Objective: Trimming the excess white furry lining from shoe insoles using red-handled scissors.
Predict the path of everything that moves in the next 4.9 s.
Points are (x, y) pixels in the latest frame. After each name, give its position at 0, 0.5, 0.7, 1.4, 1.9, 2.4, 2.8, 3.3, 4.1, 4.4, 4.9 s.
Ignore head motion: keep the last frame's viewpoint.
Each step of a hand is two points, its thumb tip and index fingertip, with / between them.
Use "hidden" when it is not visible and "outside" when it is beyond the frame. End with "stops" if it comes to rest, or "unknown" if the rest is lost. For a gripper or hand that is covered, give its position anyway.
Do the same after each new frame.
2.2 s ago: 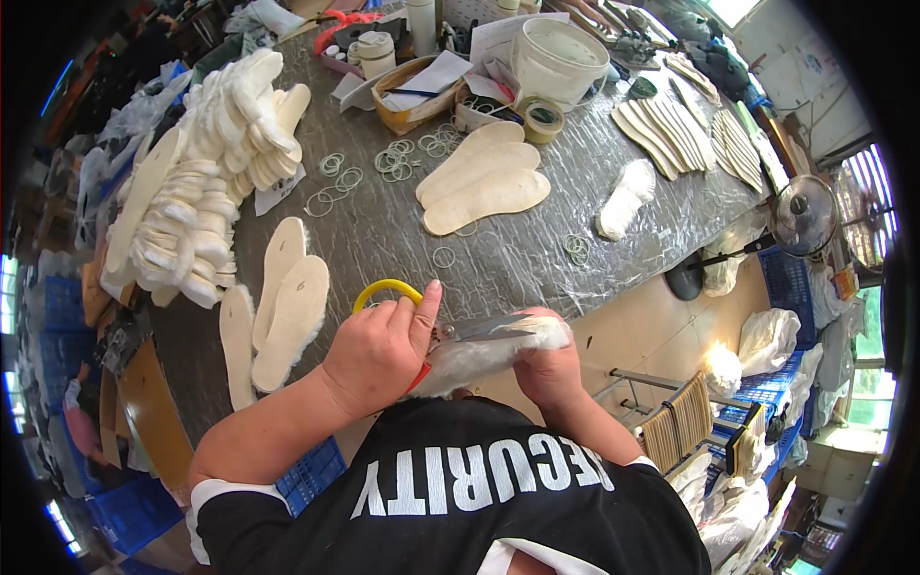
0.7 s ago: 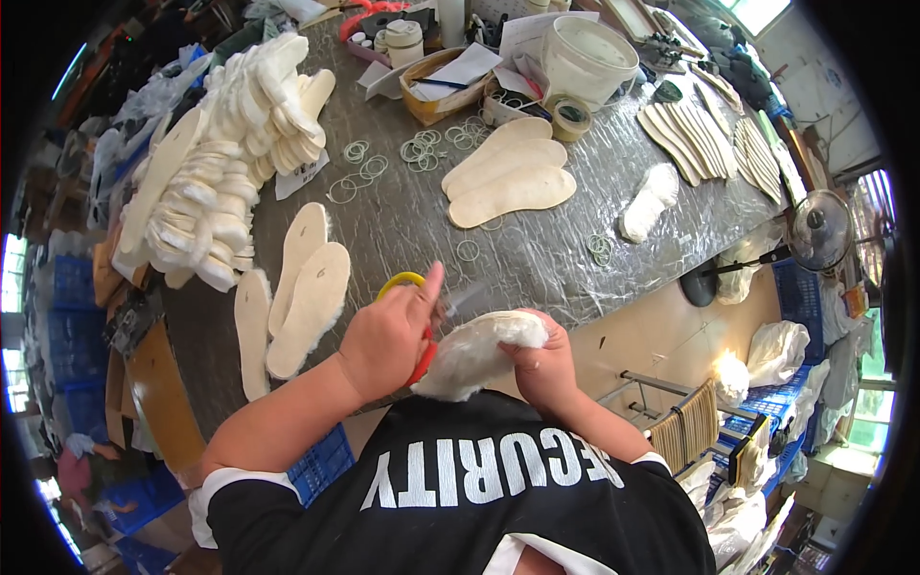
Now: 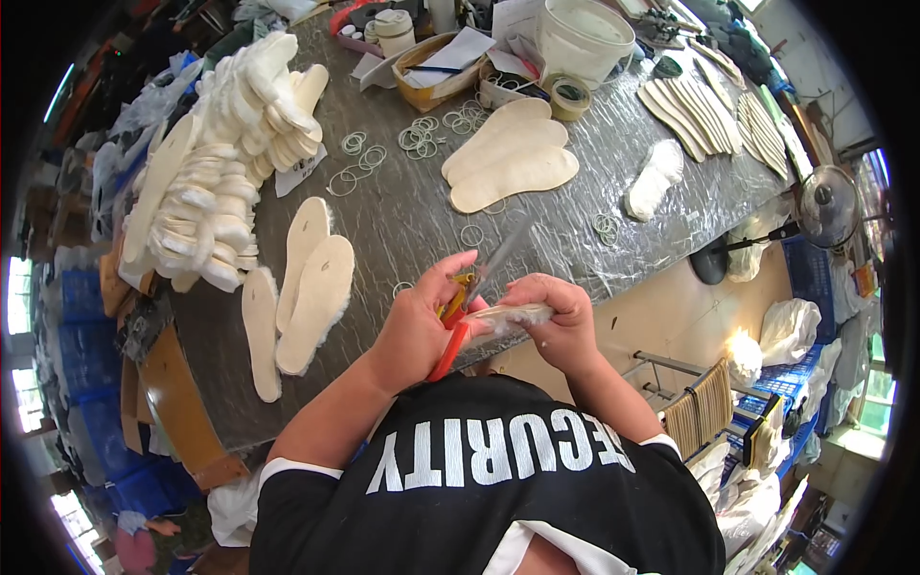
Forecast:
scissors with red and yellow handles: (466, 295) (429, 292) (418, 294) (478, 271) (466, 228) (451, 214) (419, 266) (424, 307) (400, 286) (399, 271) (383, 272)
cream insole with white fur lining: (496, 322) (476, 294) (480, 283) (521, 251) (509, 247) (495, 295) (491, 287) (522, 288) (600, 251) (578, 277) (509, 284)
left hand: (481, 326)/(473, 261) (434, 316)/(423, 250) (415, 297)/(414, 252) (489, 291)/(478, 232) (486, 255)/(479, 212) (447, 234)/(461, 189) (433, 273)/(413, 250) (439, 319)/(424, 288) (415, 294)/(417, 276) (393, 272)/(410, 259) (369, 264)/(397, 259)
right hand: (506, 323)/(508, 305) (518, 321)/(528, 319) (515, 322)/(520, 305) (520, 263)/(496, 219) (505, 205)/(476, 196) (460, 250)/(440, 268) (494, 318)/(472, 336) (512, 300)/(501, 279) (585, 270)/(583, 246) (556, 314)/(550, 283) (506, 329)/(487, 304)

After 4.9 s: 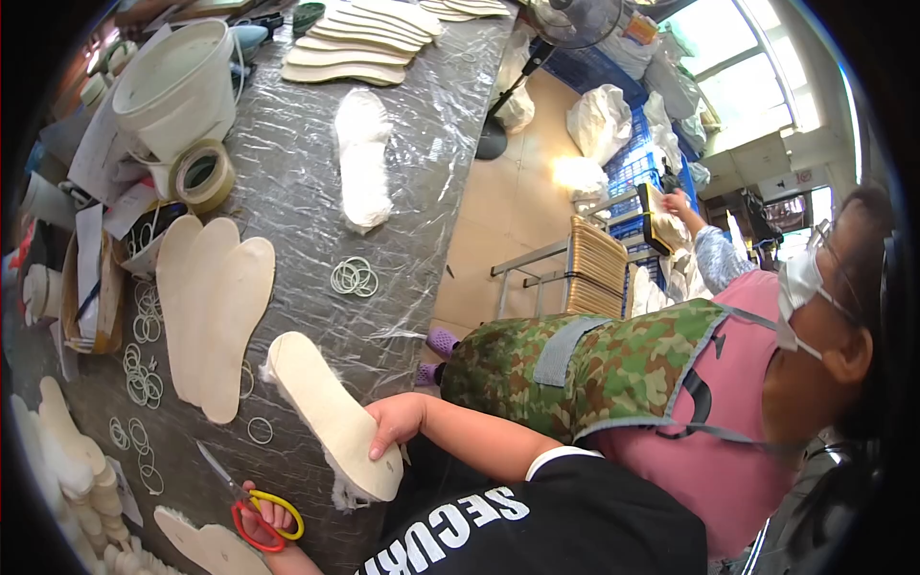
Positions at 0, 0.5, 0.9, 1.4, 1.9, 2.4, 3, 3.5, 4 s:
scissors with red and yellow handles: (250, 503) (246, 497) (242, 496) (243, 493) (243, 491) (244, 491) (244, 489) (244, 486) (241, 472)
left hand: (237, 511)/(244, 480) (230, 505)/(238, 477) (227, 503)/(237, 476) (226, 502)/(238, 475) (225, 501)/(238, 475) (227, 499)/(240, 473) (227, 499)/(241, 473) (230, 492)/(243, 467) (227, 479)/(243, 456)

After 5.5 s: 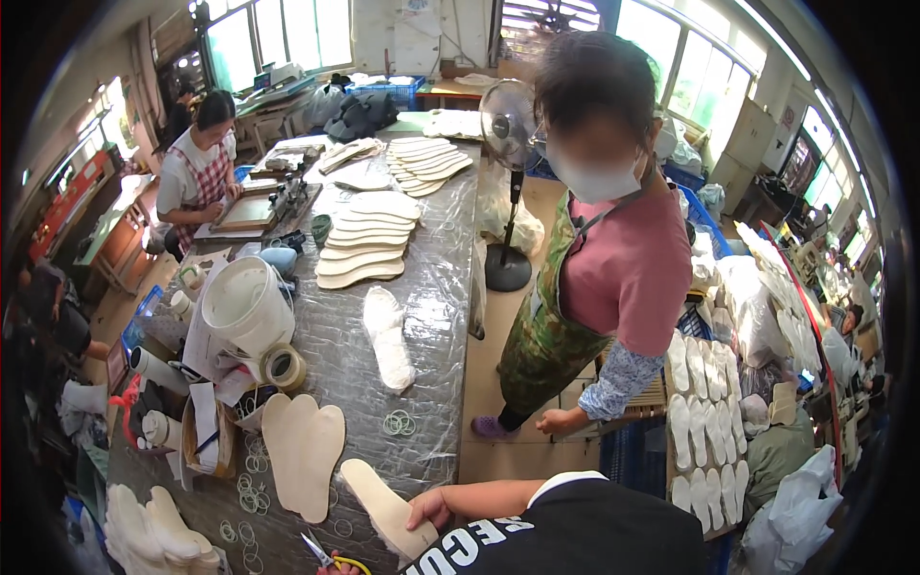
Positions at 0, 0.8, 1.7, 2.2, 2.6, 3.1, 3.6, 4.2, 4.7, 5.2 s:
cream insole with white fur lining: (387, 509) (389, 509) (383, 510) (383, 509) (383, 508) (382, 508) (395, 510) (385, 441) (379, 382) (415, 366)
left hand: (317, 540)/(335, 527) (319, 570)/(336, 555) (314, 538)/(334, 527) (313, 539)/(333, 528) (315, 540)/(335, 528) (316, 538)/(336, 525) (320, 567)/(337, 550) (321, 565)/(337, 550) outside/(334, 561) outside/(331, 560)

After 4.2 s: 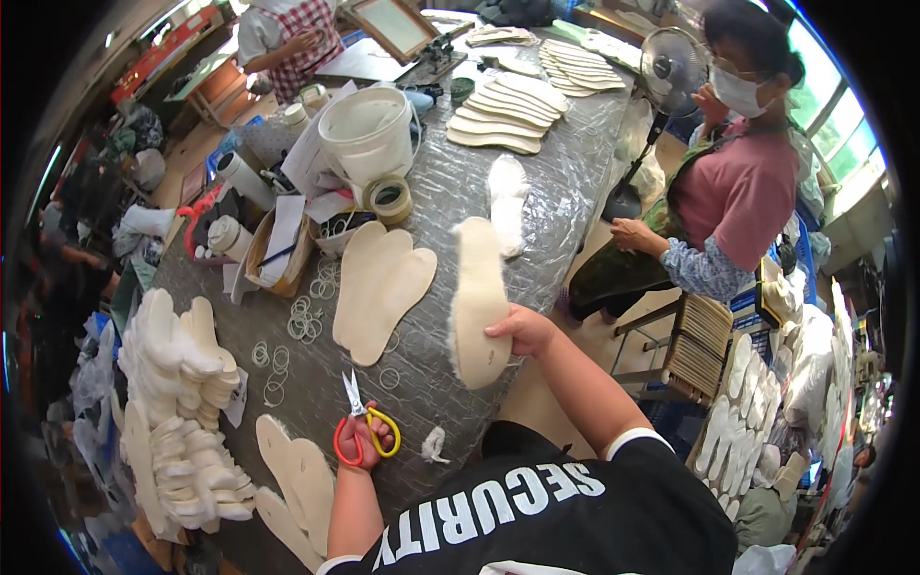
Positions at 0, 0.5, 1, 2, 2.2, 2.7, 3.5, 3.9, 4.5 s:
scissors with red and yellow handles: (359, 418) (351, 429) (351, 430) (347, 425) (344, 428) (359, 414) (374, 402) (401, 448) (405, 440)
cream insole with white fur lining: (479, 303) (487, 248) (528, 246) (505, 205) (510, 200) (479, 255) (481, 368) (487, 367) (491, 351)
left hand: (346, 417)/(369, 406) (337, 432)/(360, 417) (336, 429)/(357, 416) (332, 429)/(352, 417) (329, 429)/(350, 417) (368, 414)/(363, 398) (401, 404)/(378, 377) (411, 461)/(386, 416) (412, 459)/(394, 416)
right hand: (485, 330)/(461, 311) (499, 247)/(481, 242) (529, 260)/(513, 249) (502, 210)/(487, 205) (508, 203)/(493, 198) (483, 271)/(462, 259) (481, 384)/(455, 355) (492, 375)/(473, 343) (510, 346)/(477, 324)

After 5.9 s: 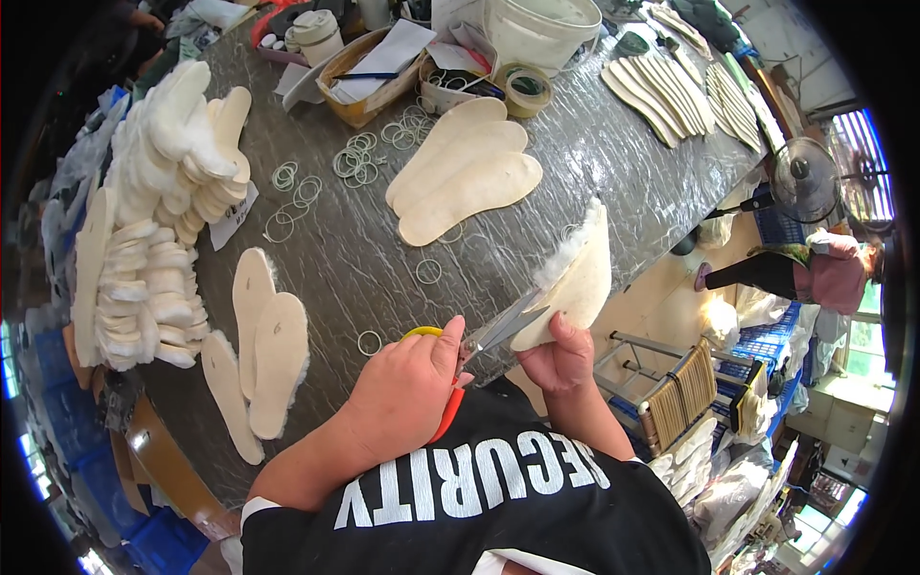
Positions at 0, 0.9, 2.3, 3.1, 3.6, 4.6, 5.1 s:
scissors with red and yellow handles: (463, 352) (461, 358) (422, 308) (435, 368) stops
cream insole with white fur lining: (572, 280) (582, 289) (551, 298) (561, 299) (565, 306) stops
left hand: (458, 376)/(457, 324) (455, 375)/(452, 328) (450, 328)/(430, 266) (435, 386)/(437, 334) (440, 395)/(441, 348) (442, 390)/(443, 333) (442, 387)/(443, 330)
right hand: (564, 320)/(547, 276) (560, 325)/(548, 282) (554, 321)/(539, 277) (563, 326)/(548, 280) (563, 334)/(551, 289) (543, 347)/(541, 296) (539, 348)/(535, 300)

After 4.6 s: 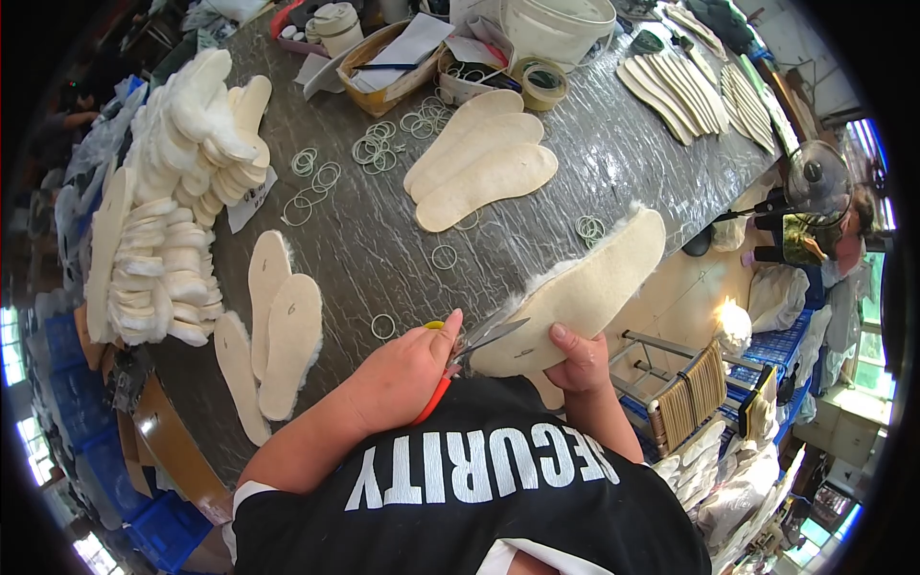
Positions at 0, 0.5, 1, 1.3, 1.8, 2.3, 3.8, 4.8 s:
scissors with red and yellow handles: (453, 356) (453, 355) (455, 354) (455, 352) (451, 337) (458, 343) (465, 353) (454, 349)
cream insole with white fur lining: (572, 296) (573, 294) (572, 295) (581, 298) (588, 295) (591, 301) stops
right hand: (556, 332)/(555, 282) (551, 333)/(549, 286) (546, 336)/(548, 283) (541, 341)/(545, 291) (547, 335)/(551, 286) (553, 334)/(564, 287) (543, 347)/(548, 302) (531, 344)/(535, 303)

